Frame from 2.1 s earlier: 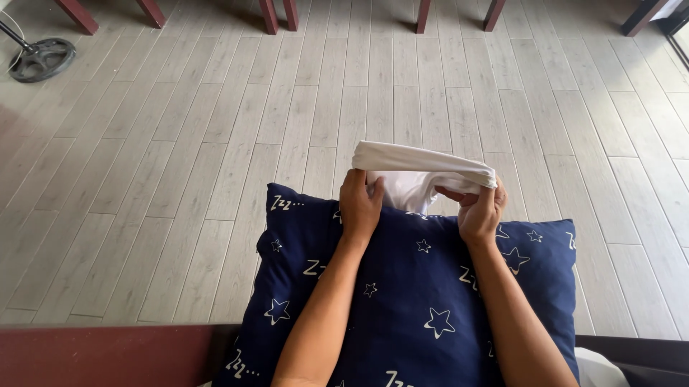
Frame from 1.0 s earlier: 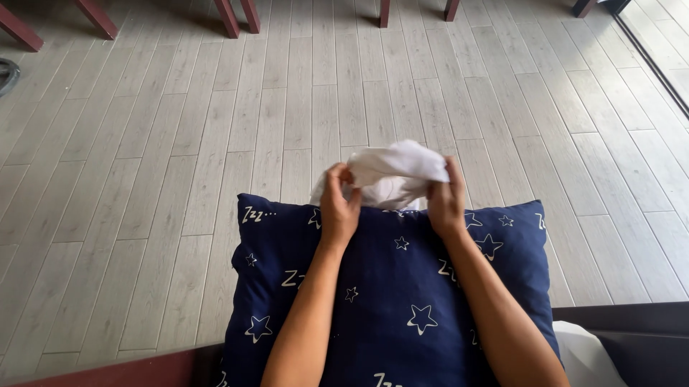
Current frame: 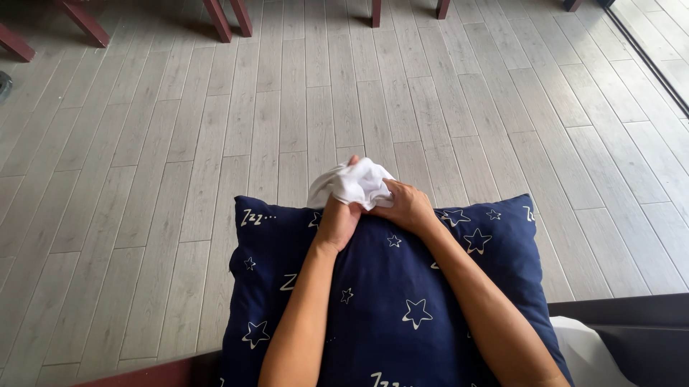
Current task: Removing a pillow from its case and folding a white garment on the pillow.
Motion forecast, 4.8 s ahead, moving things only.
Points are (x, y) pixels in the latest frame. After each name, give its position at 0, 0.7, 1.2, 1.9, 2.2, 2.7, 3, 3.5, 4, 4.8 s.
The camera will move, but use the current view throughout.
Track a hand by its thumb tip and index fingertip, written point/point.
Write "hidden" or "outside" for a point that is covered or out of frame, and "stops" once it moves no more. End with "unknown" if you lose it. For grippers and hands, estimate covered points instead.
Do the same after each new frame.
white pillowcase cloth: (357, 183) (394, 179) (405, 175) (355, 184) (349, 181) (366, 179) (354, 184) (367, 167) (397, 188) (425, 203)
left hand: (331, 177)/(345, 163) (375, 185)/(357, 159) (382, 195)/(370, 195) (317, 191)/(313, 178) (295, 195)/(278, 179) (304, 185)/(300, 172) (288, 195)/(279, 178) (257, 163)/(257, 126) (220, 253)/(233, 235) (388, 218)/(372, 186)
right hand: (367, 211)/(380, 189) (419, 170)/(403, 169) (440, 166)/(428, 168) (395, 183)/(393, 171) (419, 175)/(411, 161) (444, 158)/(416, 159) (421, 167)/(408, 166) (480, 120)/(473, 107) (620, 190)/(604, 181) (460, 208)/(438, 197)

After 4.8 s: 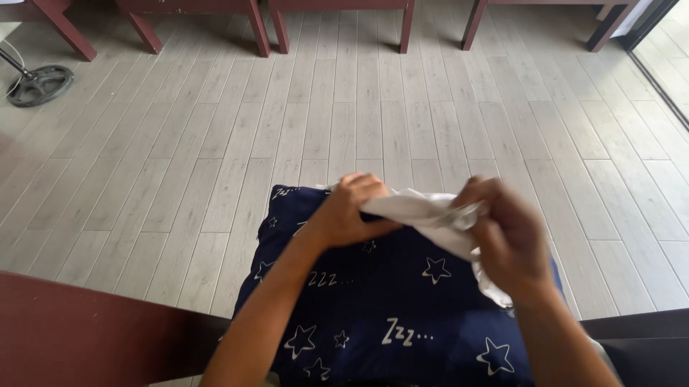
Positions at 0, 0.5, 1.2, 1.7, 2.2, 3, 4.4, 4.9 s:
white pillowcase cloth: (436, 218) (468, 209) (393, 201) (415, 214) (388, 224) (422, 258) (329, 255) (311, 245)
left hand: (400, 231)/(386, 200) (342, 199)/(341, 206) (270, 220)/(240, 218) (253, 264)/(241, 244) (189, 224)/(183, 221) (203, 336)/(196, 329) (316, 303)/(316, 277) (239, 300)/(241, 282)
right hand: (468, 224)/(447, 212) (541, 185)/(541, 173) (685, 195)/(660, 173) (635, 238)/(617, 223) (618, 196)/(593, 191) outside (340, 172)/(341, 173) (277, 130)/(279, 129)

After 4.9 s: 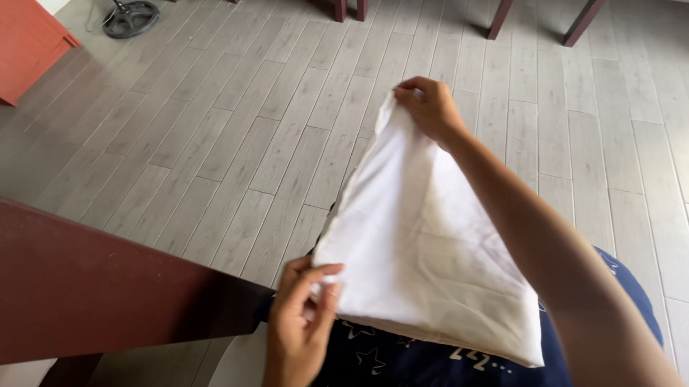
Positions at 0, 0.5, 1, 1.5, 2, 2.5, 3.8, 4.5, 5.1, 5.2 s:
white pillowcase cloth: (420, 245) (404, 239) (426, 225) (405, 187) (460, 178) (658, 64) (478, 300) (485, 284) (458, 296) (464, 297)
left hand: (346, 293)/(351, 274) (315, 292)/(302, 281) (515, 336)/(524, 292) (446, 221)/(453, 206) (198, 128)/(227, 90) outside (393, 192)/(377, 175) (399, 158)/(383, 170) (389, 195)/(374, 195) (388, 196)/(370, 189)
right hand: (397, 101)/(396, 99) (397, 212)/(393, 182) (582, 284)/(571, 264) (469, 190)/(472, 155) outside outside (636, 264)/(629, 252) (679, 181)/(657, 185) (555, 240)/(555, 232) (576, 240)/(577, 229)

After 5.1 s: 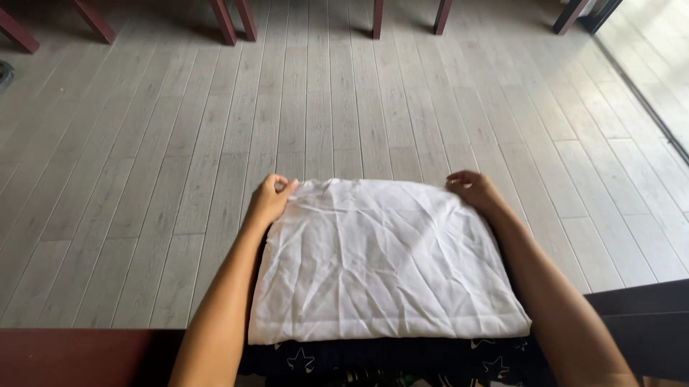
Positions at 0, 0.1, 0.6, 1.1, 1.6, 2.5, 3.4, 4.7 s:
white pillowcase cloth: (382, 258) (384, 257) (376, 247) (379, 240) (392, 253) (374, 145) (402, 260) (399, 243)
left hand: (296, 185)/(285, 189) (291, 185)/(276, 184) (259, 310)/(249, 303) (258, 327)/(262, 331) (251, 346)/(238, 325) (192, 139)/(186, 129) (249, 224)/(249, 210) (369, 226)/(371, 196)
right hand: (448, 186)/(449, 180) (460, 182)/(460, 172) (510, 302)/(517, 293) (516, 304)/(516, 311) (582, 314)/(571, 308) (571, 117)/(585, 110) (552, 229)/(554, 220) (412, 224)/(408, 197)

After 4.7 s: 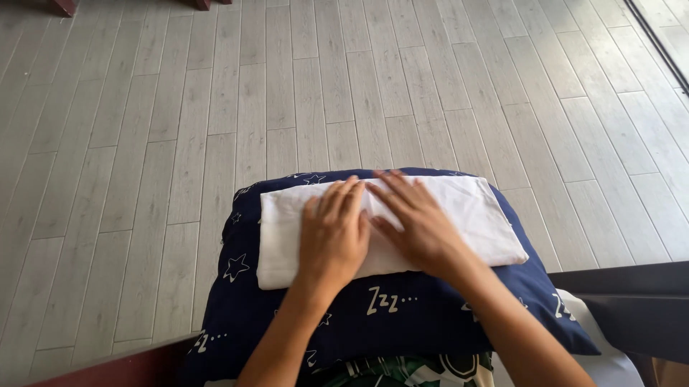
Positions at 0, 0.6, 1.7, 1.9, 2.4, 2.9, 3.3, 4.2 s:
white pillowcase cloth: (382, 228) (373, 236) (373, 244) (372, 236) (372, 239) (376, 244) (381, 237) (365, 243)
left hand: (351, 214)/(350, 184) (301, 296)/(277, 235) (262, 236)/(248, 217) (292, 281)/(285, 247) (257, 287)/(267, 263) (257, 301)/(270, 277) (326, 225)/(327, 209) (355, 248)/(345, 215)
right hand: (393, 208)/(387, 182) (472, 291)/(464, 224) (475, 207)/(473, 189) (477, 257)/(464, 224) (496, 253)/(479, 229) (508, 274)/(488, 253) (449, 205)/(435, 192) (390, 235)/(401, 195)

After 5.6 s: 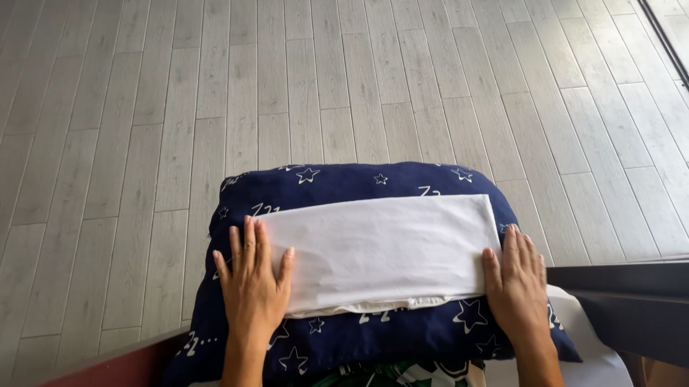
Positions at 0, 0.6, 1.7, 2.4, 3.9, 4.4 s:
white pillowcase cloth: (377, 254) (388, 233) (348, 236) (346, 235) (334, 235) (341, 232)
left hand: (294, 254)/(261, 222) (429, 289)/(418, 239) (358, 237)/(337, 195) (396, 253)/(380, 198) (381, 252)/(350, 205) (369, 244)/(354, 206)
right hand: (484, 252)/(505, 228) (519, 253)/(509, 258) (401, 275)/(381, 228) (396, 265)/(433, 215) (417, 192)/(408, 177) (401, 172)/(399, 175)

